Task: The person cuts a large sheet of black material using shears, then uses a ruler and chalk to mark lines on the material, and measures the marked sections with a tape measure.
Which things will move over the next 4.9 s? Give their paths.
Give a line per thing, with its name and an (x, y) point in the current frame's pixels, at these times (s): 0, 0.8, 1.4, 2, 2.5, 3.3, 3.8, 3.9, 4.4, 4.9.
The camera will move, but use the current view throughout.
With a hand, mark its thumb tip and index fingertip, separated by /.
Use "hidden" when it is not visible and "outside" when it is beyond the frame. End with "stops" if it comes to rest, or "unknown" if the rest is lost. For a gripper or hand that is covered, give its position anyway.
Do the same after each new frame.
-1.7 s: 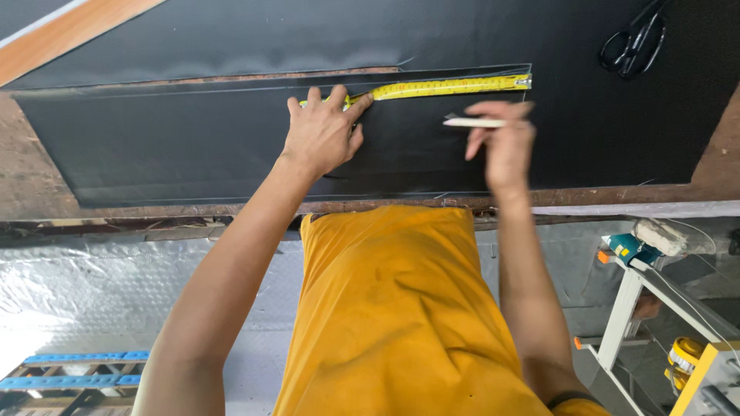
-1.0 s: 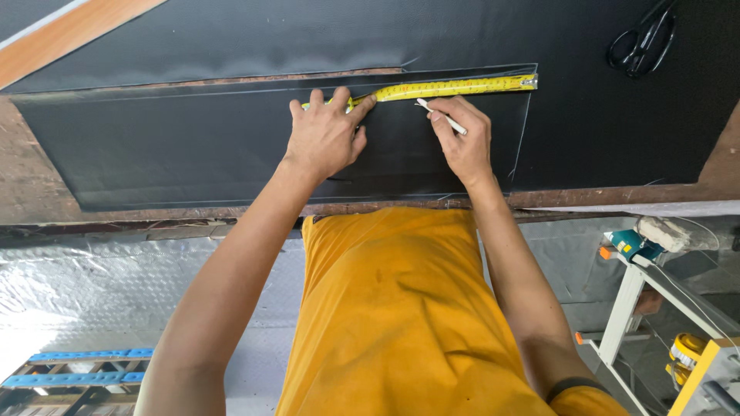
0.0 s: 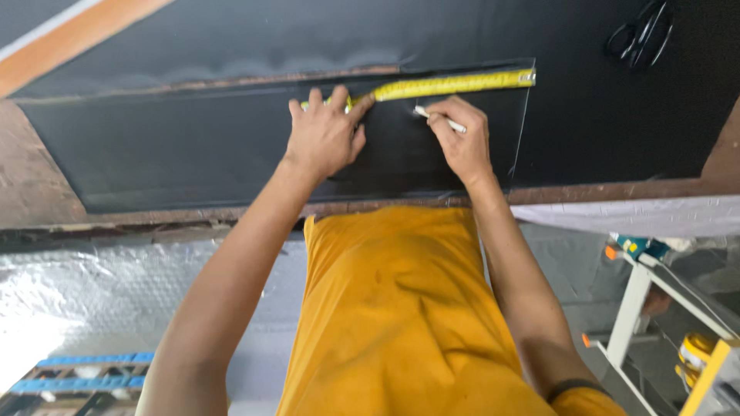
yellow tape measure: (388, 91) (399, 167) (401, 165) (397, 166) (397, 162) (395, 160) (391, 163) (392, 163) (320, 131) outside
white chalk pencil: (443, 120) (594, 168) (542, 166) (545, 182) (462, 191) (438, 185) (436, 179) (439, 188) (528, 198) (462, 164)
left hand: (359, 129)/(370, 95) (364, 195)/(379, 164) (368, 192)/(376, 164) (367, 192)/(375, 165) (369, 192)/(378, 164) (368, 192)/(376, 165) (365, 193)/(375, 166) (365, 191)/(375, 164) (338, 147)/(333, 78) outside
right hand: (432, 112)/(427, 109) (637, 158)/(607, 151) (519, 151)/(522, 146) (564, 147)/(544, 144) (453, 186)/(442, 181) (430, 181)/(428, 176) (428, 177)/(427, 174) (428, 177)/(426, 179) (515, 194)/(492, 181) (454, 154)/(449, 140)

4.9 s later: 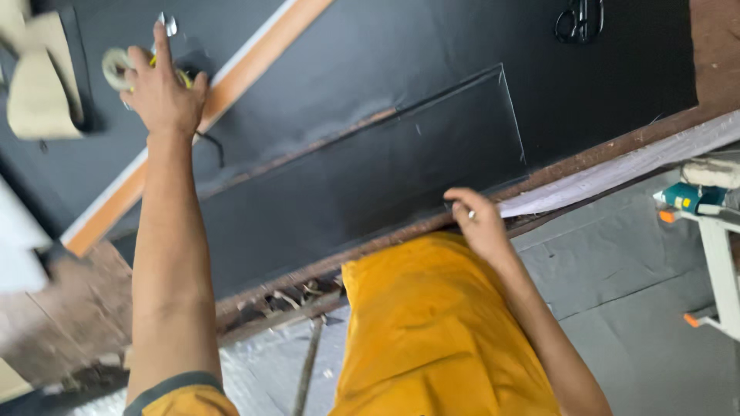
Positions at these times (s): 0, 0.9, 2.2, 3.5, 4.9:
yellow tape measure: (176, 76) (206, 72) stops
white chalk pencil: (468, 213) (469, 234) hidden hidden (439, 140)
long wooden ruler: (220, 98) (245, 98) (406, 179) (402, 174) (416, 200)
left hand: (206, 85)/(159, 27) (252, 110)/(232, 89) (403, 119)/(392, 99) (404, 122)/(395, 97) (403, 126)/(394, 100)
right hand: (459, 206)/(451, 195) (455, 222)/(451, 210) (433, 301)/(458, 277) (438, 298)/(463, 277) (432, 129)/(430, 133)

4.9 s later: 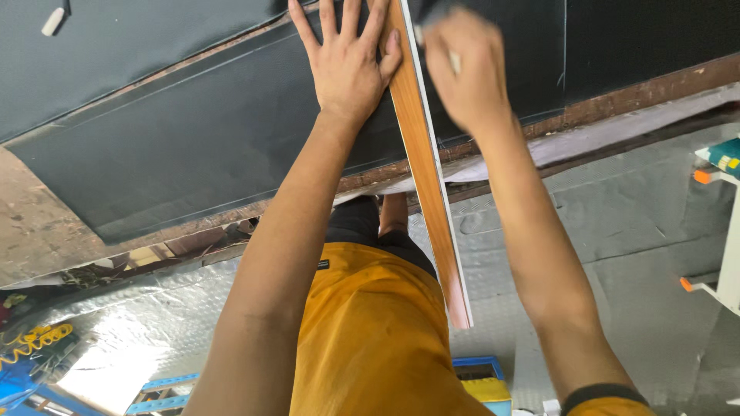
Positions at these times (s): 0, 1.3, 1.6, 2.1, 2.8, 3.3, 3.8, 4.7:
white chalk pencil: (445, 55) outside outside (626, 45) (521, 27) (442, 14) (403, 129) (352, 132)
long wooden ruler: (416, 127) outside outside outside stops
long strip of black material: (295, 106) (295, 106) (295, 106) (359, 152) (237, 63) (279, 91) (272, 94) (291, 98)
left hand: (394, 31)/outside (328, 146)/(329, 127) (322, 142)/(318, 120) (279, 150)/(248, 125) (281, 104)/(273, 100) (369, 152)/(339, 134) (405, 150)/(366, 106) (389, 149)/(345, 102)
right hand: (434, 39)/(431, 44) outside outside (592, 62)/(618, 52) outside (455, 20)/(438, 10) (410, 126)/(394, 126) (356, 133)/(348, 131)

